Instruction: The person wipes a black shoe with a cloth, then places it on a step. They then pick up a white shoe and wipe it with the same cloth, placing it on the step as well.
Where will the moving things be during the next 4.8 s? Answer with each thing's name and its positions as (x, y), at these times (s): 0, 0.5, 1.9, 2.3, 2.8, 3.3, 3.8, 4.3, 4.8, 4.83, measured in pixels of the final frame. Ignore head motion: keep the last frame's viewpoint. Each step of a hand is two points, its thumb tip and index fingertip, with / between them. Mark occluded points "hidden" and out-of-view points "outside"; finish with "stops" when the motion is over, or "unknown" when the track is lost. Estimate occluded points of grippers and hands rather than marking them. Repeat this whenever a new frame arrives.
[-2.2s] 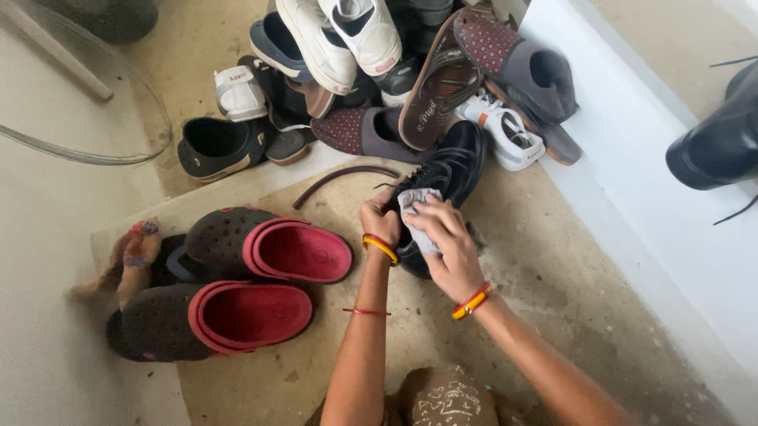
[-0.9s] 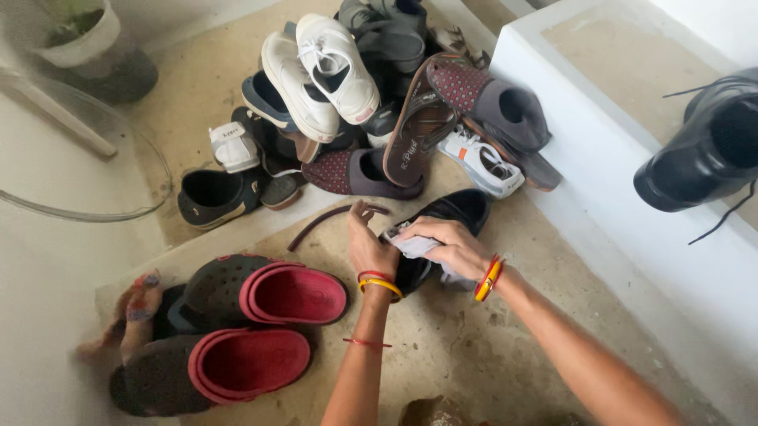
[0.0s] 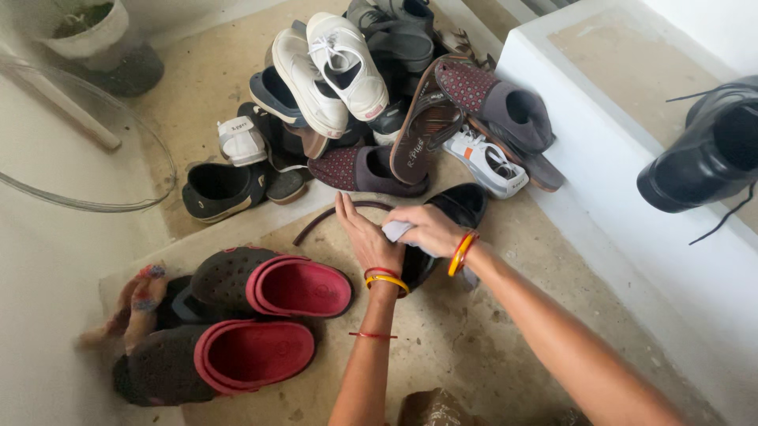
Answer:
black leather lace-up shoe: (436, 232) (426, 233) (433, 225) (423, 234) (432, 227) (433, 228) (432, 250) (434, 261) stops
light grey cloth: (405, 233) (469, 227) (439, 270) (451, 184) (490, 199) (449, 268) (444, 202) (433, 210) (439, 211) (429, 225)
left hand: (391, 219)/(343, 191) (384, 235)/(360, 192) (384, 230)/(388, 210) (388, 231)/(391, 217) (387, 236)/(392, 215) (392, 235)/(375, 199) (412, 262)/(350, 239) (426, 279)/(373, 253) (424, 272)/(380, 252) (424, 272)/(381, 253)
right hand: (401, 233)/(391, 226) (460, 195)/(435, 187) (426, 273)/(438, 242) (460, 204)/(439, 181) (474, 192)/(489, 189) (444, 248)/(448, 254) (441, 203)/(436, 194) (437, 205)/(432, 190) (451, 222)/(438, 212) (445, 231)/(432, 223)

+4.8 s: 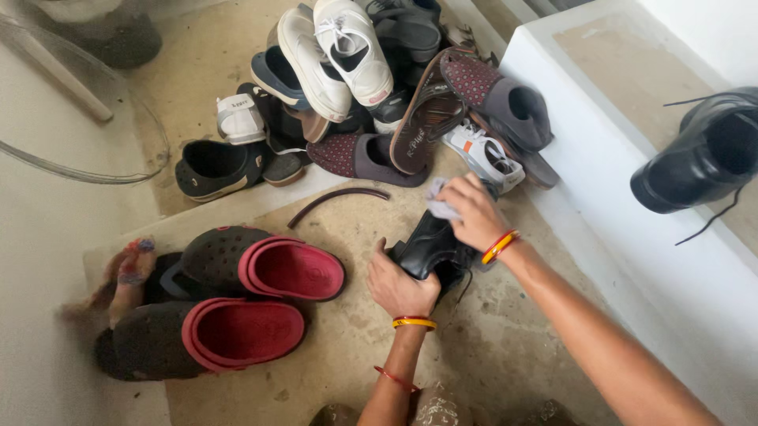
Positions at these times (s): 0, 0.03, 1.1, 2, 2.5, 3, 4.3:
black leather lace-up shoe: (438, 239) (438, 243) (460, 204) (531, 208) (537, 196) (498, 173) (500, 156)
light grey cloth: (443, 200) (433, 212) (443, 152) (555, 128) (580, 118) (519, 224) (510, 176)
left hand: (425, 259)/(383, 237) (425, 260)/(383, 238) (456, 193)/(399, 81) (534, 140)/(524, 133) (536, 123)/(539, 128) (459, 98)/(478, 96) (488, 102)/(479, 112)
right hand: (455, 211)/(443, 200) (449, 220)/(436, 211) (452, 160)/(451, 144) (563, 139)/(569, 123) (580, 149)/(600, 115) (506, 252)/(518, 224) (492, 178)/(516, 162)

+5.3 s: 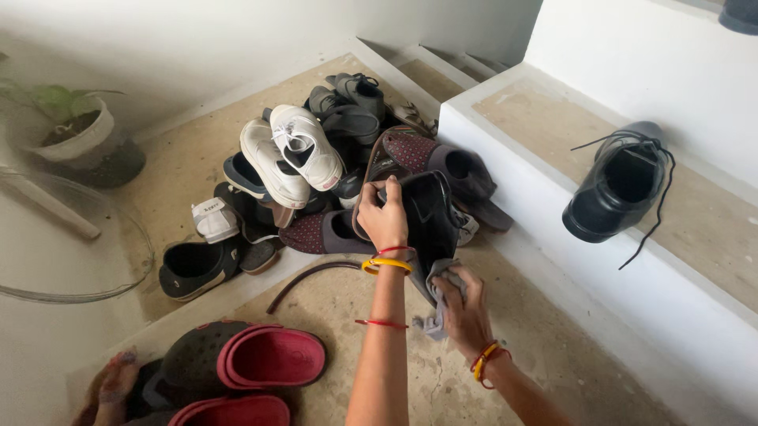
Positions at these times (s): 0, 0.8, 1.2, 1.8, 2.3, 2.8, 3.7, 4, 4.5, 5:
black leather lace-up shoe: (428, 227) (413, 227) (410, 220) (445, 252) (441, 253) (385, 251) (409, 255) (415, 252) (437, 252) (443, 248)
light grey cloth: (441, 296) (444, 290) (429, 220) (448, 209) (469, 235) (428, 308) (453, 217) (443, 276) (475, 248) (476, 268)
left hand: (391, 177)/(390, 186) (368, 179)/(378, 179) (376, 186)/(387, 186) (463, 218)/(434, 183) (448, 262)/(440, 208) (344, 242)/(344, 216) (389, 236)/(371, 201) (409, 229)/(394, 202) (441, 227)/(433, 199) (453, 217)/(442, 193)
right hand: (442, 289)/(436, 272) (445, 282)/(448, 266) (424, 232)/(427, 218) (446, 215)/(440, 190) (448, 189)/(438, 185) (445, 257)/(448, 246) (460, 248)/(479, 213) (438, 276)/(437, 259) (468, 277)/(451, 261) (485, 271)/(482, 225)

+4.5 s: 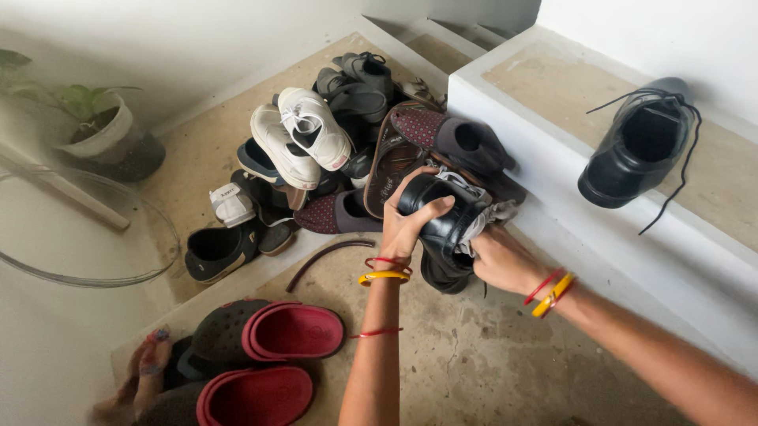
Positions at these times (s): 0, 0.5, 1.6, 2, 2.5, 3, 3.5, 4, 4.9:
black leather lace-up shoe: (443, 227) (449, 223) (453, 240) (446, 240) (449, 223) (454, 221) (445, 223) (456, 223) (435, 221)
light grey cloth: (483, 225) (481, 240) (482, 205) (465, 226) (483, 238) (475, 241) (468, 245) (480, 234) (473, 236)
left hand: (447, 201)/(438, 175) (458, 191)/(448, 169) (445, 186)/(448, 171) (436, 184)/(437, 166) (446, 177)/(442, 156) (465, 185)/(458, 156) (444, 180)/(440, 158) (469, 188)/(460, 163) (422, 182)/(417, 164)
right hand: (476, 253)/(459, 238) (492, 244)/(486, 197) (483, 229)/(468, 216) (460, 233)/(458, 205) (480, 240)/(476, 240) (487, 237)/(477, 220) (478, 237)/(456, 227) (482, 244)/(473, 228) (502, 232)/(479, 228)

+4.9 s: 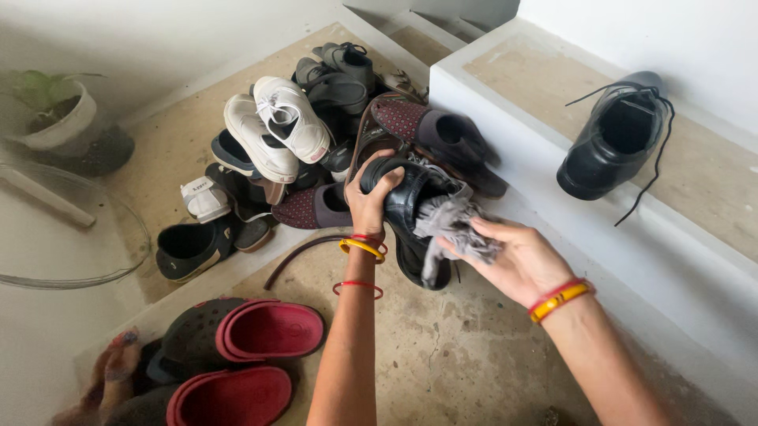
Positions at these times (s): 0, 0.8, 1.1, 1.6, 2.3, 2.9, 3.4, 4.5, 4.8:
black leather lace-up shoe: (415, 213) (433, 222) (474, 265) (466, 234) (432, 224) (419, 233) (424, 227) (428, 257) (429, 240)
light grey cloth: (452, 227) (494, 202) (464, 218) (486, 246) (462, 239) (461, 237) (448, 206) (503, 267) (445, 200)
left hand: (401, 173)/(396, 155) (406, 166)/(408, 164) (447, 177)/(446, 175) (436, 180)/(435, 184) (385, 190)/(387, 194) (361, 197)/(384, 195) (409, 185)/(395, 185) (388, 251)/(373, 211) (402, 248)/(383, 199)
right hand: (481, 223)/(459, 219) (497, 233)/(492, 195) (469, 205)/(469, 180) (478, 257)/(474, 247) (465, 253)/(460, 244) (456, 256)/(458, 234) (457, 231)/(453, 224) (504, 252)/(510, 245) (450, 214)/(459, 214)

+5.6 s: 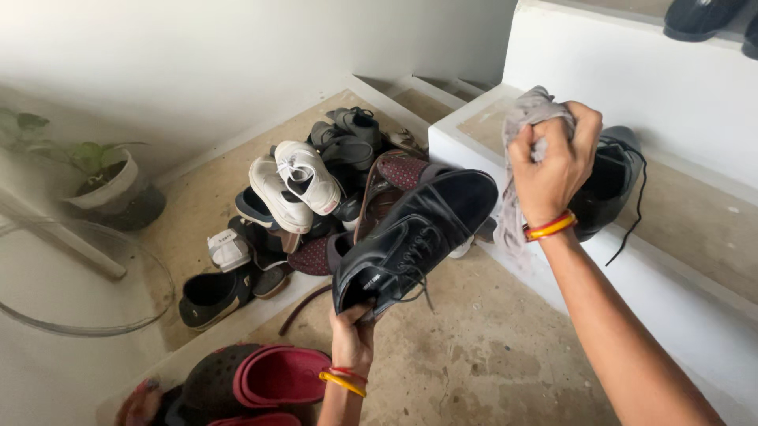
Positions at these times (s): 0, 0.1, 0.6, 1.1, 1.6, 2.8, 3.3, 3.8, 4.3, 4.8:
black leather lace-up shoe: (412, 237) (407, 231) (364, 198) (439, 187) (448, 160) (497, 202) (500, 220) (423, 232) (439, 191) (483, 180)
light grey cloth: (528, 148) (484, 158) (430, 213) (410, 295) (403, 229) (492, 243) (515, 228) (517, 221) (417, 289) (427, 255)
left hand: (368, 303)/(362, 271) (368, 301)/(366, 272) (387, 268)/(407, 263) (403, 267)/(428, 266) (409, 271)/(433, 270) (423, 270)/(390, 222) (424, 267)/(392, 224) (366, 280)/(344, 249) (398, 272)/(419, 272) (415, 269)/(443, 272)
right hand: (517, 129)/(532, 134) (485, 162)/(497, 164) (432, 229)/(442, 230) (415, 319)/(409, 312) (430, 253)/(426, 256) (411, 273)/(406, 278) (431, 226)/(427, 228) (520, 189)/(518, 182) (422, 316)/(420, 316) (439, 267)/(436, 275)

